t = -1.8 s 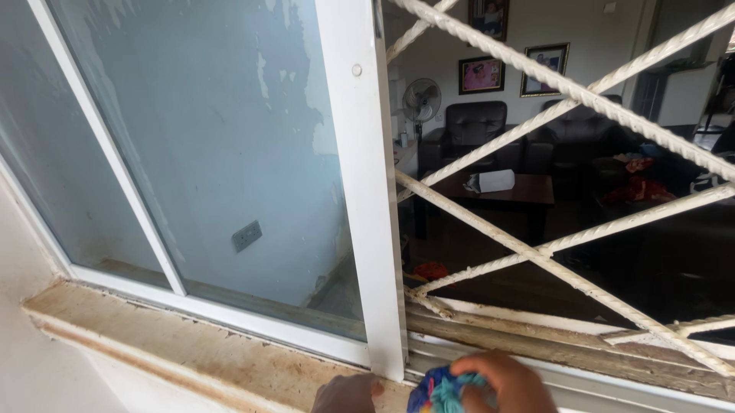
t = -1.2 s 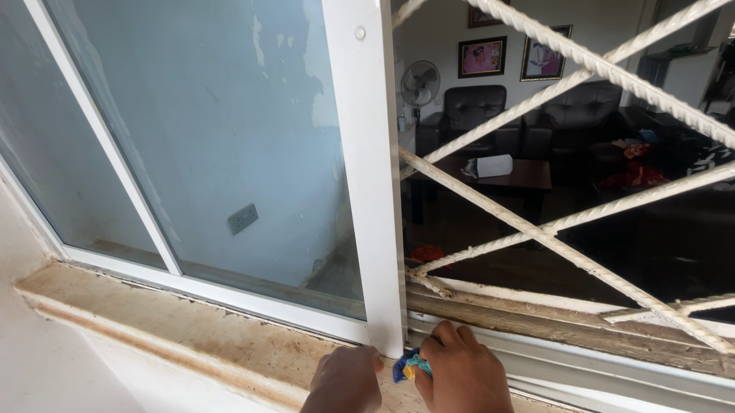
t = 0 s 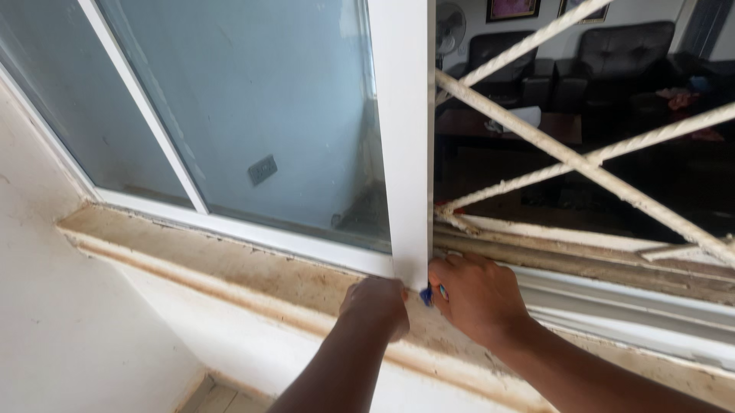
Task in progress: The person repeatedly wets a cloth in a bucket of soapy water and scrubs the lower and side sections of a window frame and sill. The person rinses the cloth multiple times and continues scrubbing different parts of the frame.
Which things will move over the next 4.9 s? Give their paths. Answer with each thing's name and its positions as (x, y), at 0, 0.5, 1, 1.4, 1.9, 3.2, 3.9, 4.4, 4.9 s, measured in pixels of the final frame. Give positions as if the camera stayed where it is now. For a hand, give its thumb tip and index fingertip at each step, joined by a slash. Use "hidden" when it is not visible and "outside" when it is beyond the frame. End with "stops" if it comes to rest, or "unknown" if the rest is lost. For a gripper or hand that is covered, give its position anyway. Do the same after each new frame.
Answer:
multicolored cleaning cloth: (432, 295) (427, 292) (442, 290) (478, 299) (559, 316) outside outside outside outside
left hand: (386, 326)/(401, 300) (388, 323)/(400, 294) (384, 316)/(392, 290) (390, 324)/(395, 302) (431, 348)/(433, 321) outside outside outside outside
right hand: (437, 291)/(441, 282) (454, 309)/(435, 288) (479, 315)/(460, 294) (509, 326)/(502, 307) (590, 345)/(600, 338) outside outside outside outside

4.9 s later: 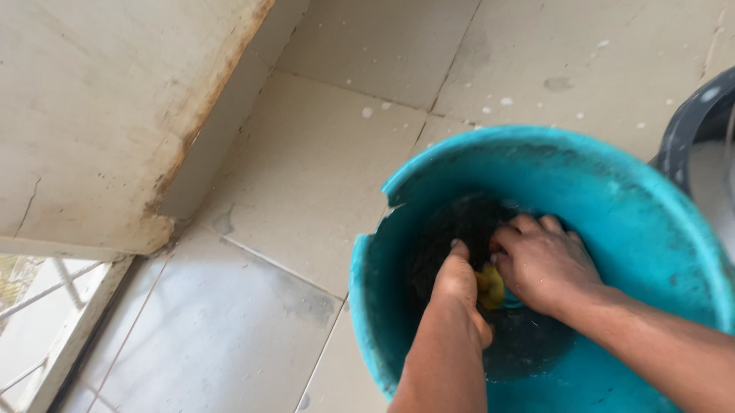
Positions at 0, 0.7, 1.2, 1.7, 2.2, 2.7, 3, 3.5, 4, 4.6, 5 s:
multicolored cleaning cloth: (494, 287) (508, 271) (486, 256) (483, 298) (479, 368) outside hidden hidden hidden hidden hidden
left hand: (456, 243)/(463, 282) (442, 214)/(536, 252) (476, 255)/(473, 270) (651, 216)/(544, 277) (432, 300)/(482, 362) unknown
right hand: (492, 258)/(492, 242) (496, 241)/(502, 239) (476, 227)/(477, 257) (540, 253)/(490, 301) (464, 280)/(487, 362) outside outside unknown

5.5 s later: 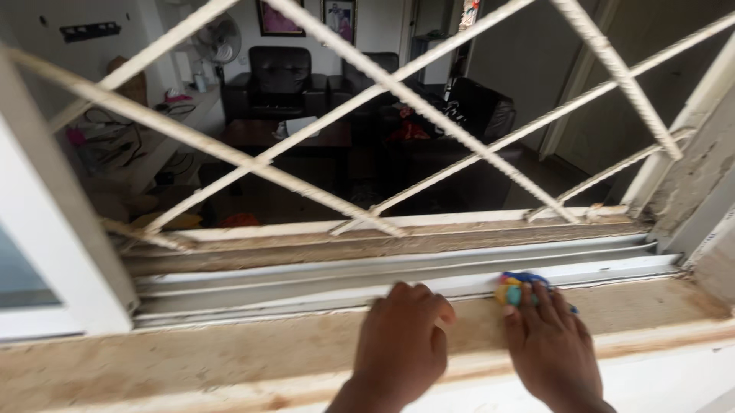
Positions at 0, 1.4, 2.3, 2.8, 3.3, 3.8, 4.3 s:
multicolored cleaning cloth: (524, 289) (635, 263) (604, 307) (358, 343) (158, 351) outside outside
left hand: (430, 332)/(444, 327) (521, 324)/(496, 304) (535, 335)/(505, 306) (298, 365)/(303, 359) outside outside outside
right hand: (508, 309)/(521, 282) (655, 285)/(644, 272) (610, 343)/(606, 323) (373, 380)/(357, 348) (155, 363)/(170, 340) outside outside

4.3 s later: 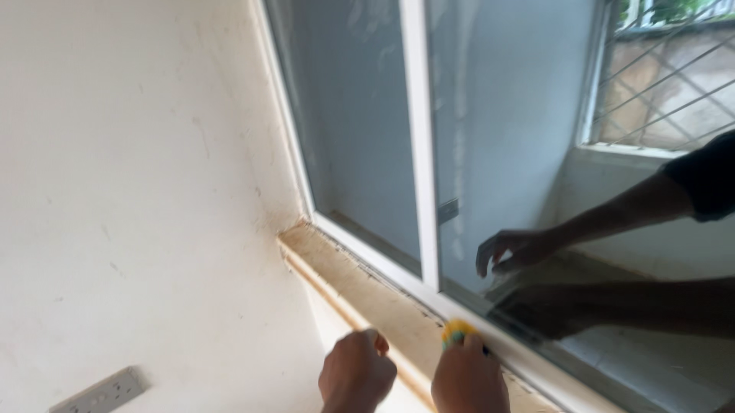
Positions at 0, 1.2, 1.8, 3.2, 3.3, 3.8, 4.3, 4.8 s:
multicolored cleaning cloth: (459, 336) (326, 351) outside hidden hidden hidden outside outside
left hand: (377, 362)/(380, 354) (306, 267)/(312, 262) outside outside outside outside outside outside
right hand: (449, 363)/(458, 358) (336, 335)/(320, 332) outside unknown

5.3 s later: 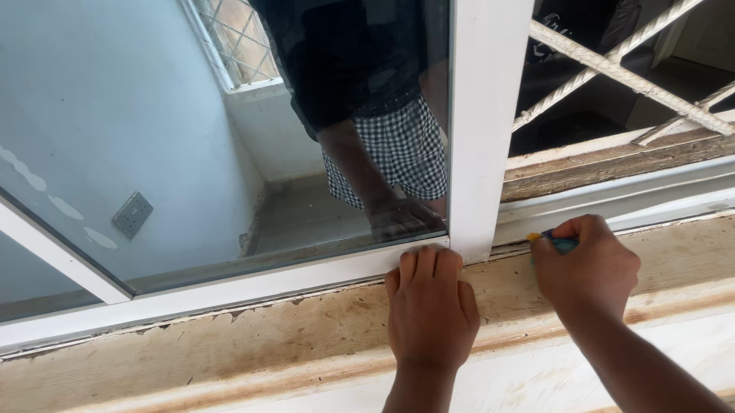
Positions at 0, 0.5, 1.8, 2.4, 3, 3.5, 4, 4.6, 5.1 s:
multicolored cleaning cloth: (556, 242) (506, 267) (601, 243) (509, 261) (581, 261) (528, 274) (472, 288) outside outside
left hand: (456, 281)/(459, 266) (452, 282)/(455, 269) (461, 287)/(463, 278) (459, 286)/(459, 276) (448, 286)/(451, 281) (335, 291)/(343, 288) (390, 292)/(397, 287) outside outside
right hand: (536, 240)/(557, 240) (503, 256)/(512, 246) (593, 243)/(604, 236) (495, 260)/(506, 253) (566, 264)/(562, 251) (359, 330)/(350, 317) (474, 264)/(457, 243) outside outside

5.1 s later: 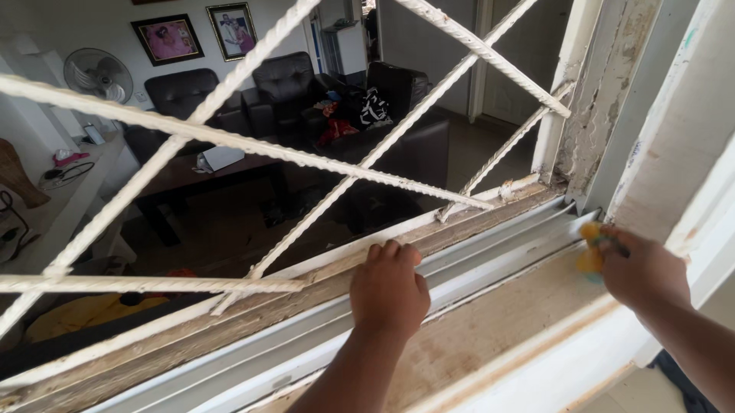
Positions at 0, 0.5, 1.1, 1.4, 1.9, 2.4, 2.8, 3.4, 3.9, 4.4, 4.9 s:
multicolored cleaning cloth: (595, 249) (480, 260) (530, 254) (531, 257) (565, 232) (493, 243) (308, 336) (423, 281) (542, 220) (462, 263) (257, 366)
left hand: (417, 281)/(418, 269) (422, 280)/(425, 264) (419, 281)/(418, 268) (416, 283)/(420, 272) (411, 294)/(415, 278) (387, 288)/(393, 275) (260, 328)/(269, 319) (313, 321)/(320, 311) (422, 304)/(419, 305) (376, 324)/(385, 308) outside
right hand: (600, 251)/(596, 232) (487, 264)/(488, 253) (530, 231)/(534, 245) (529, 254)/(536, 254) (558, 228)/(572, 225) (504, 245)/(515, 237) (316, 343)/(321, 320) (424, 285)/(431, 276) (558, 215)/(557, 215) (469, 268)/(464, 255) (266, 373)/(258, 351)

